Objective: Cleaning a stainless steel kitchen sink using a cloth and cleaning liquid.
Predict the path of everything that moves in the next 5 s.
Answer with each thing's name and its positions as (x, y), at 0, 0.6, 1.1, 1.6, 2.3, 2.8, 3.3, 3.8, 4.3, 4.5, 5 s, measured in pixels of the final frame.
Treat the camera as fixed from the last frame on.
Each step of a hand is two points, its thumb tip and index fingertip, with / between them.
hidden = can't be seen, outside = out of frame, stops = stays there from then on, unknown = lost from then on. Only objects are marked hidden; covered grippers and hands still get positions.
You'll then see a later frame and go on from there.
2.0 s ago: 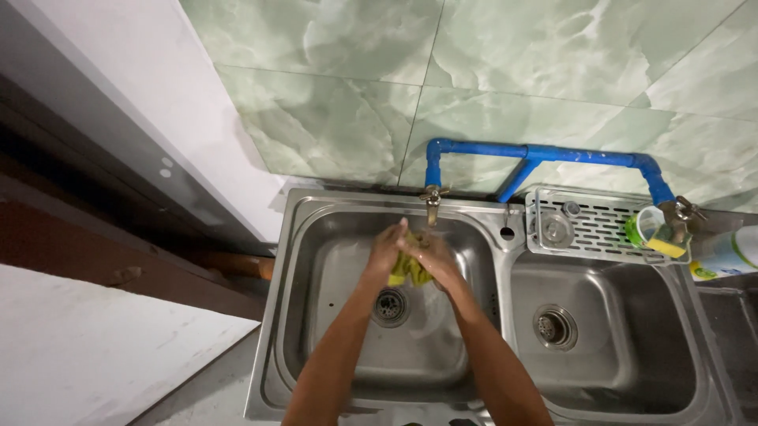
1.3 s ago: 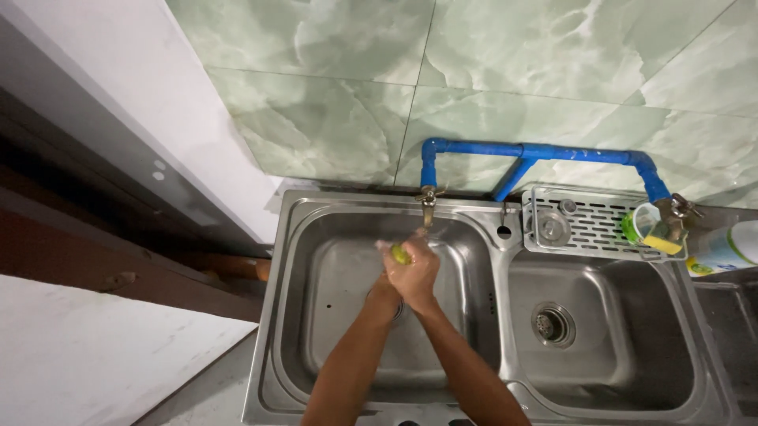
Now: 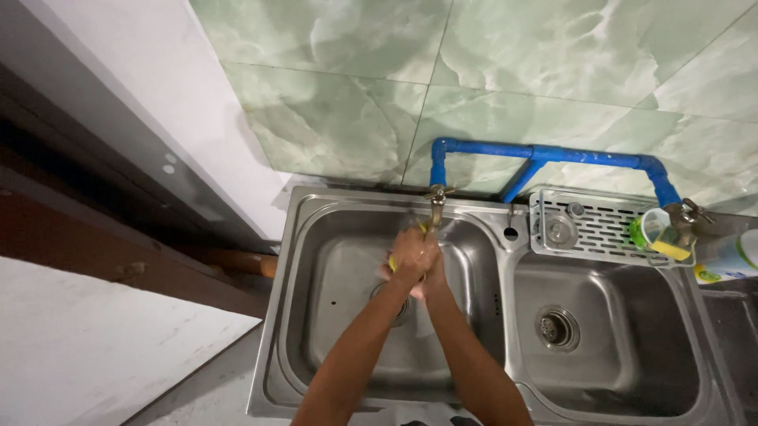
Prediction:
yellow cloth: (409, 251) hidden hidden hidden (426, 218) (415, 261) (419, 242) (446, 237) (430, 263) (434, 253) (428, 275)
left hand: (435, 231)/(427, 242) (429, 217)/(425, 233) (442, 233)/(436, 213) (442, 218)/(438, 230) (442, 211)/(437, 211) (406, 213)/(410, 228) (415, 252)/(405, 213) (423, 243)/(415, 219) (430, 290)/(436, 262) (410, 266)/(413, 255) (420, 294)/(413, 252)
right hand: (432, 230)/(404, 232) (428, 232)/(409, 231) (438, 228)/(410, 229) (433, 228)/(411, 232) (446, 211)/(427, 210) (426, 231)/(414, 231) (421, 241)/(425, 215) (466, 227)/(461, 225) (444, 233)/(436, 231) (456, 230)/(451, 230) (435, 246)/(427, 243)

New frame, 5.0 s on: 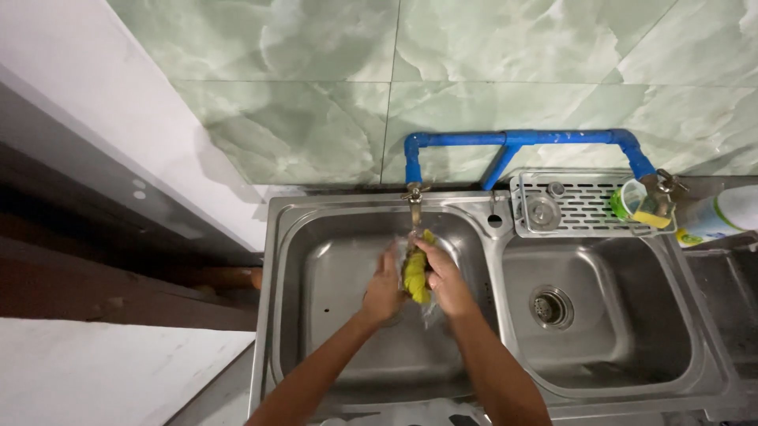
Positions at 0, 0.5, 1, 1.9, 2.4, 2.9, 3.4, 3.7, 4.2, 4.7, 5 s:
yellow cloth: (416, 272) (405, 269) (400, 284) (392, 295) (388, 300) (391, 280) (396, 302) (408, 302) (426, 303) (441, 303) (456, 316)
left hand: (410, 291)/(399, 250) (391, 261)/(385, 248) (430, 266)/(441, 263) (399, 295)/(397, 293) (396, 300)/(382, 249) (391, 288)/(381, 285) (438, 280)/(449, 277) (415, 296)/(425, 287) (404, 303)/(403, 284) (441, 249)/(433, 238) (431, 213)/(443, 204)
right hand: (420, 242)/(413, 241) (430, 249)/(416, 250) (350, 351)/(370, 341) (341, 345)/(335, 339) (398, 248)/(398, 262) (416, 240)/(402, 249) (344, 383)/(361, 363) (351, 350)/(368, 351) (342, 356)/(345, 353) (397, 333)/(403, 326) (440, 300)/(451, 318)

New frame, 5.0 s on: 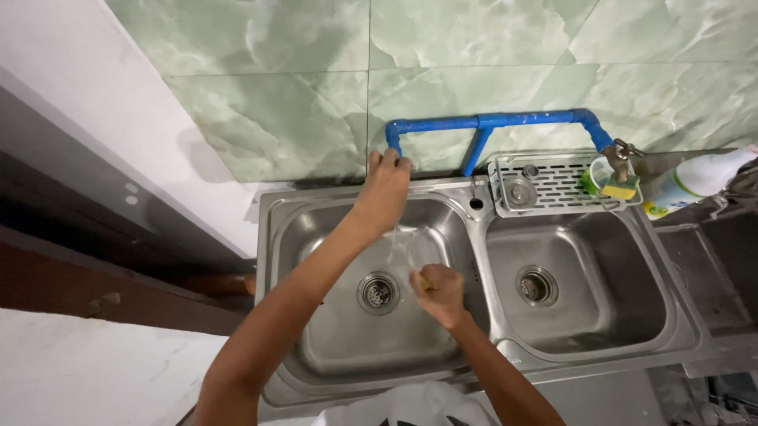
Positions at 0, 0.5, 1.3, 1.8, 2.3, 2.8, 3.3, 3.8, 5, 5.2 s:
yellow cloth: (429, 283) (449, 293) (438, 314) (436, 316) (433, 313) (447, 322) (629, 311) (691, 323) outside (732, 298)
metal tap handle: (390, 171) (392, 168) hidden hidden (384, 163) (363, 164) hidden hidden hidden hidden
left hand: (394, 188)/(404, 179) (395, 179)/(398, 157) (380, 154)/(376, 145) (379, 176)/(374, 167) (370, 167)/(385, 158) (442, 291)/(445, 256) (623, 327)/(618, 290) (697, 321)/(681, 309) outside outside/(751, 288)
right hand: (413, 270)/(424, 285) (438, 275)/(442, 293) (432, 290)/(435, 313) (432, 292)/(435, 316) (431, 289)/(433, 308) (503, 295)/(480, 309) (653, 319)/(643, 307) (727, 326)/(690, 316) outside/(719, 309) (740, 296)/(730, 298)

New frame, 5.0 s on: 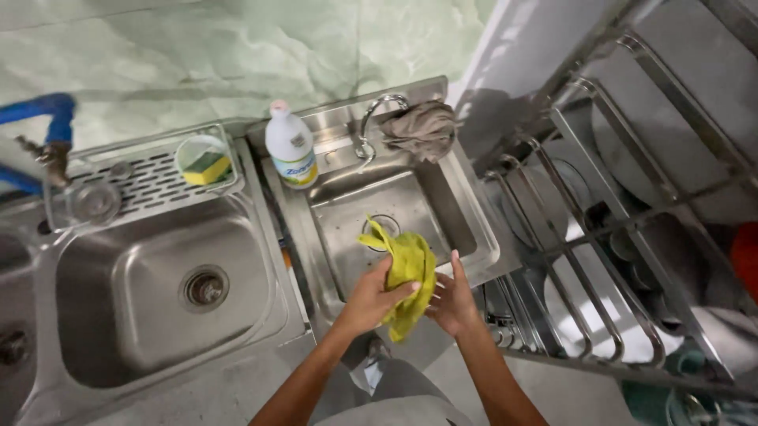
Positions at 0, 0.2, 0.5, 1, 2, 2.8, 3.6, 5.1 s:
yellow cloth: (405, 275) (393, 273) (388, 264) (377, 290) (317, 252) (302, 219) (354, 303) (485, 254)
left hand: (415, 284)/(410, 260) (403, 281)/(394, 263) (378, 259)/(355, 238) (360, 326)/(356, 314) (248, 316)/(240, 310) (237, 305)/(235, 299) (233, 301)/(232, 295) (341, 275)/(339, 270)
right hand: (454, 255)/(425, 269) (422, 257)/(418, 261) (419, 240)/(415, 237) (419, 308)/(408, 288) (322, 292)/(315, 261) (297, 249)/(289, 226) (353, 332)/(340, 312) (486, 271)/(475, 251)

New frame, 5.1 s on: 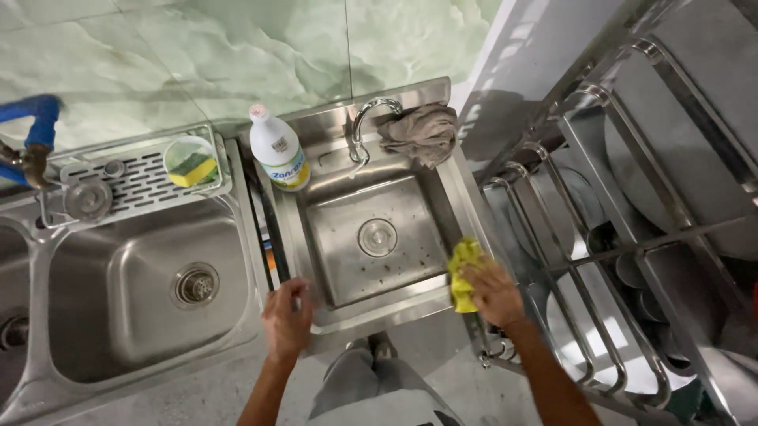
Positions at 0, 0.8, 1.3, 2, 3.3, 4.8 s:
yellow cloth: (469, 275) (488, 254) (466, 173) (480, 194) (450, 151) (492, 264)
grey-brown rag: (420, 133) (420, 133) (420, 133) (428, 134) (346, 216) (435, 129)
left hand: (306, 289)/(304, 284) (351, 250)/(348, 245) (421, 201)/(412, 184) (424, 135)/(416, 123) (345, 227)/(322, 213) (442, 134)/(433, 106)
right hand: (468, 292)/(458, 270) (481, 280)/(484, 254) (455, 194)/(466, 166) (470, 211)/(483, 181) (437, 161)/(435, 142) (478, 279)/(476, 256)

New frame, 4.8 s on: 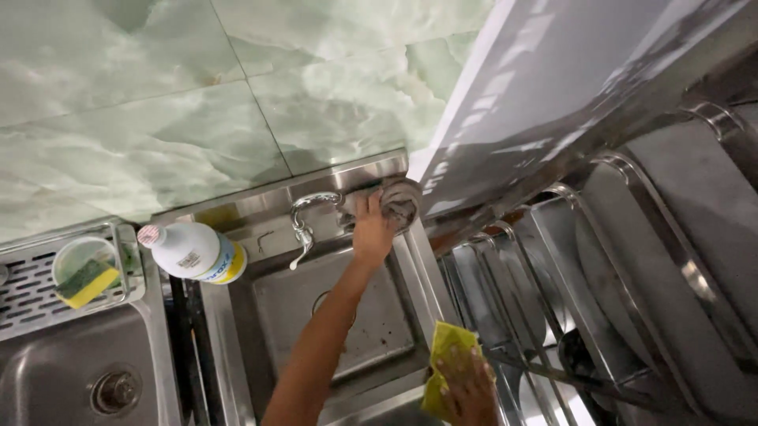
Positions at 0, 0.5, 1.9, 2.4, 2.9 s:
yellow cloth: (450, 367) (311, 422) (223, 255) (211, 279) (269, 229)
white bleach bottle: (197, 253) (199, 246) (72, 363) (61, 407) outside
left hand: (390, 219)/(378, 191) (223, 252)/(155, 265) (44, 398)/outside outside outside
right hand: (435, 385)/(432, 358) outside (223, 264)/(221, 240) (196, 300)/(188, 278) (253, 229)/(274, 207)

